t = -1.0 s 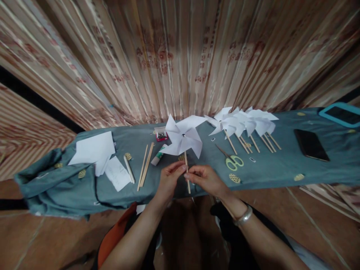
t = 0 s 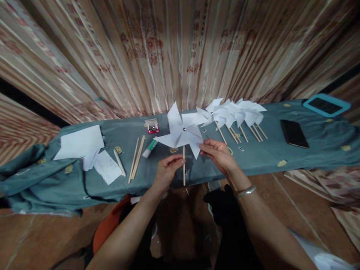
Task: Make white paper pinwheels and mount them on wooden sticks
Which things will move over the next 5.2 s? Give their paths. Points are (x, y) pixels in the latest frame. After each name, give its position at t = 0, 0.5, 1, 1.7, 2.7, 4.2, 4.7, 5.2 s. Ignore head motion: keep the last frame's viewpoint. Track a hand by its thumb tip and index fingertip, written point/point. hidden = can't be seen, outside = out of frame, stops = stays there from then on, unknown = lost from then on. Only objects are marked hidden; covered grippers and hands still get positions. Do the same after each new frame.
right hand: (199, 145)/(200, 146) (187, 153)/(188, 155) (212, 136)/(213, 139) (200, 143)/(203, 146) (188, 152)/(189, 155) (203, 137)/(205, 139) (194, 145)/(196, 147) (188, 151)/(188, 152)

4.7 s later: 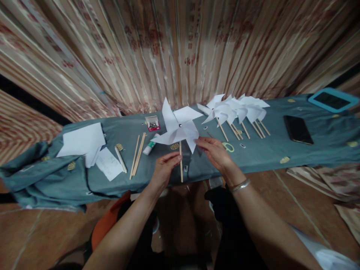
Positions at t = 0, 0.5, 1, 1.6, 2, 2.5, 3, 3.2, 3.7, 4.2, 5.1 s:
white paper pinwheel on a wooden stick: (180, 127) (179, 127) (180, 127) (189, 131) (187, 130) (181, 129) (180, 128) (180, 128) (179, 128) (187, 131) (179, 128)
left hand: (184, 157)/(180, 153) (184, 157)/(181, 153) (185, 157)/(182, 153) (188, 162)/(186, 158) (186, 161)/(184, 157) (186, 159)/(182, 155) (186, 159)/(182, 154) (187, 159)/(183, 154) (186, 159)/(183, 154) (189, 164)/(187, 158) (186, 159)/(182, 154)
right hand: (194, 141)/(197, 143) (188, 147)/(189, 149) (189, 148)/(192, 155) (211, 132)/(211, 133) (206, 136)/(208, 138) (197, 141)/(200, 144) (189, 147)/(193, 150) (186, 150)/(191, 152) (192, 145)/(195, 151) (209, 134)/(210, 133) (195, 146)/(197, 147)

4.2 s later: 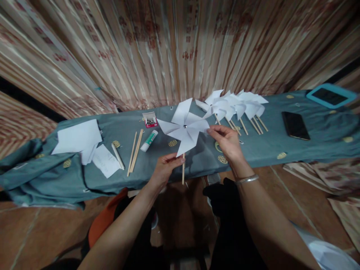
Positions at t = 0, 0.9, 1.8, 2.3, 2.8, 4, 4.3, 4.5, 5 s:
white paper pinwheel on a wooden stick: (184, 127) (176, 124) (176, 124) (186, 128) (183, 127) (176, 125) (178, 125) (177, 124) (180, 125)
right hand: (206, 130)/(208, 130) (192, 142)/(194, 143) (184, 146)/(189, 153) (209, 127)/(209, 126) (204, 132)/(205, 132) (182, 148)/(188, 152) (178, 150)/(183, 152) (178, 151)/(182, 154) (195, 135)/(195, 142)

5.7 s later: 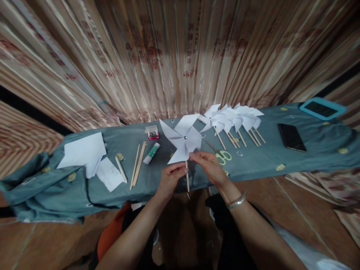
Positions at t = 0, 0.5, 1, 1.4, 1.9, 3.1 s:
white paper pinwheel on a wooden stick: (185, 139) (184, 133) (180, 126) (196, 120) (204, 106) (200, 122)
left hand: (191, 169)/(187, 164) (191, 164)/(188, 160) (190, 157)/(187, 154) (190, 159)/(186, 153) (184, 162)/(182, 156) (185, 168)/(183, 163)
right hand: (190, 154)/(190, 159) (190, 158)/(190, 163) (183, 171)/(190, 177) (197, 158)/(201, 166) (218, 137)/(221, 139) (214, 139)/(220, 138)

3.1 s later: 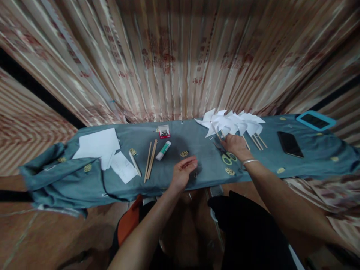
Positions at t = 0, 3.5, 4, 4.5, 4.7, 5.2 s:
square white paper sheet: (100, 143) (112, 145) (175, 124) (188, 158) stops
left hand: (200, 163)/(197, 159) (224, 223)/(225, 225) (204, 190)/(208, 190) (184, 173)/(188, 164) (184, 170)/(187, 169) (188, 180)/(194, 167)
right hand: (222, 141)/(227, 141) (129, 140)/(132, 144) (192, 136)/(192, 136) (195, 176)/(190, 176) (198, 170)/(194, 166) (197, 156)/(197, 158)

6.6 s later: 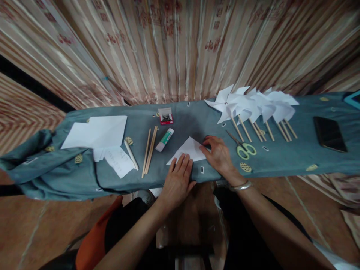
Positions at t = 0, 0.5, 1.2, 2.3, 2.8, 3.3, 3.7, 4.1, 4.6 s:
square white paper sheet: (189, 151) (191, 150) (192, 152) (224, 146) (216, 155) (205, 162) (202, 158) (201, 157) (195, 156)
left hand: (194, 180)/(193, 161) (192, 180)/(193, 160) (176, 188)/(177, 169) (211, 169)/(223, 154) (200, 164)/(203, 164) (189, 176)/(192, 173) (191, 175)/(194, 163) (188, 165)/(187, 152) (203, 180)/(205, 162)
right hand: (201, 146)/(201, 144) (194, 155)/(201, 140) (219, 153)/(220, 143) (232, 163)/(227, 165) (236, 166)/(221, 157) (226, 170)/(216, 164) (219, 170)/(213, 169) (217, 157)/(215, 159) (211, 152)/(208, 153)

